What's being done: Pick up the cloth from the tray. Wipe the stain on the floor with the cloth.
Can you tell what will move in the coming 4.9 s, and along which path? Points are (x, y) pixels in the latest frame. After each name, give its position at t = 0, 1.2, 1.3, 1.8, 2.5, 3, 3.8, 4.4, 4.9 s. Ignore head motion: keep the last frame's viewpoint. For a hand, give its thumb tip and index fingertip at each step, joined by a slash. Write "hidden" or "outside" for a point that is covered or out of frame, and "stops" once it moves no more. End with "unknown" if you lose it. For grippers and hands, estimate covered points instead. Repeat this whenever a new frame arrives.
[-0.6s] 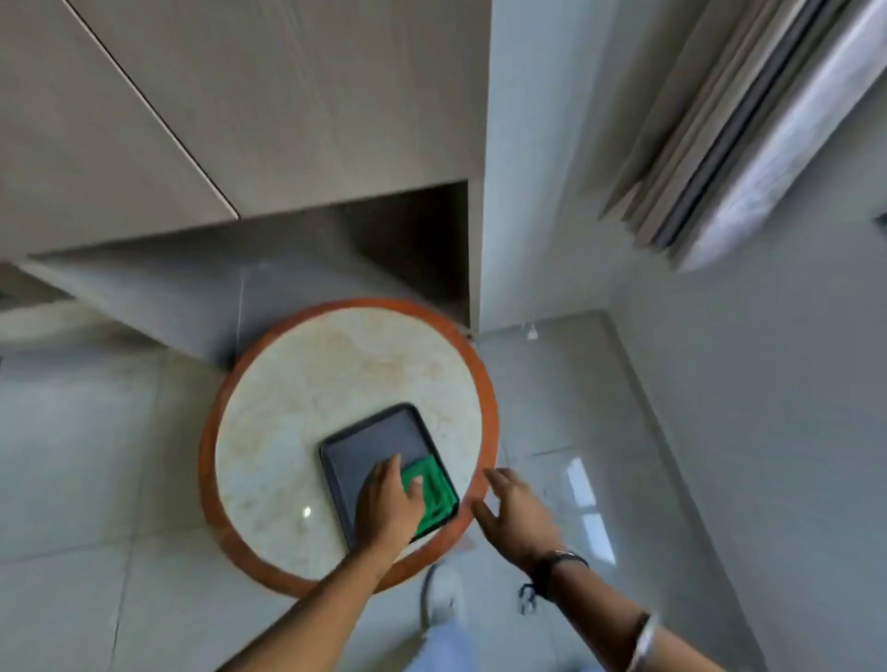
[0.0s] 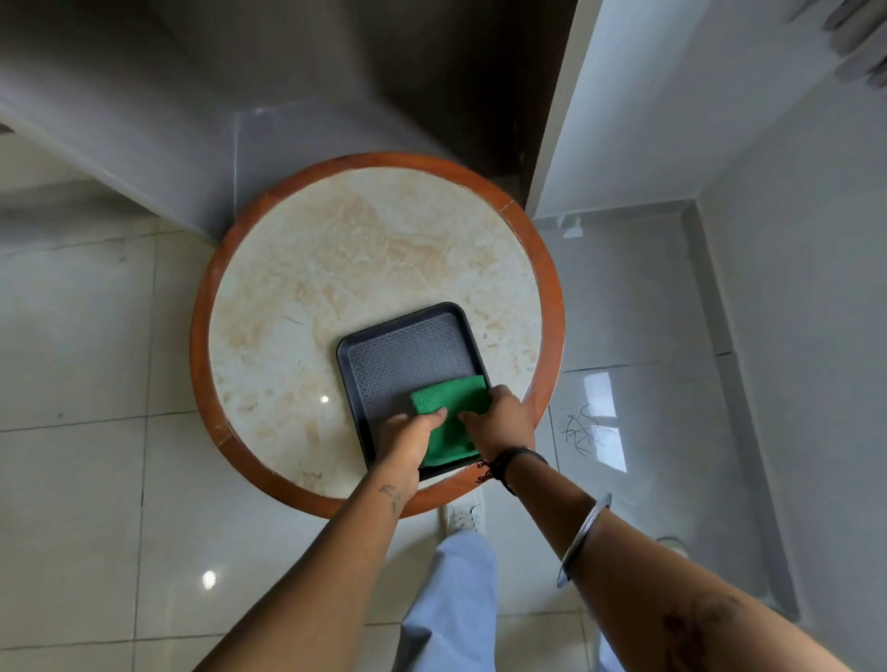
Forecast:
green folded cloth: (450, 418) (598, 444) (599, 445) (610, 437) (581, 443) (610, 403) (637, 411) (564, 400) (585, 406)
left hand: (445, 410)/(433, 421) (550, 455)/(535, 413) (549, 460)/(534, 415) (549, 469)/(534, 419) (533, 474)/(535, 419) (526, 473)/(535, 420) (527, 475)/(528, 419) (532, 475)/(529, 419) (535, 474)/(530, 418)
right hand: (465, 411)/(484, 401) (580, 473)/(588, 453) (577, 470)/(593, 450) (604, 460)/(612, 436) (587, 455)/(588, 432) (582, 419)/(599, 403) (608, 425)/(630, 411) (553, 427)/(560, 403) (565, 429)/(579, 408)

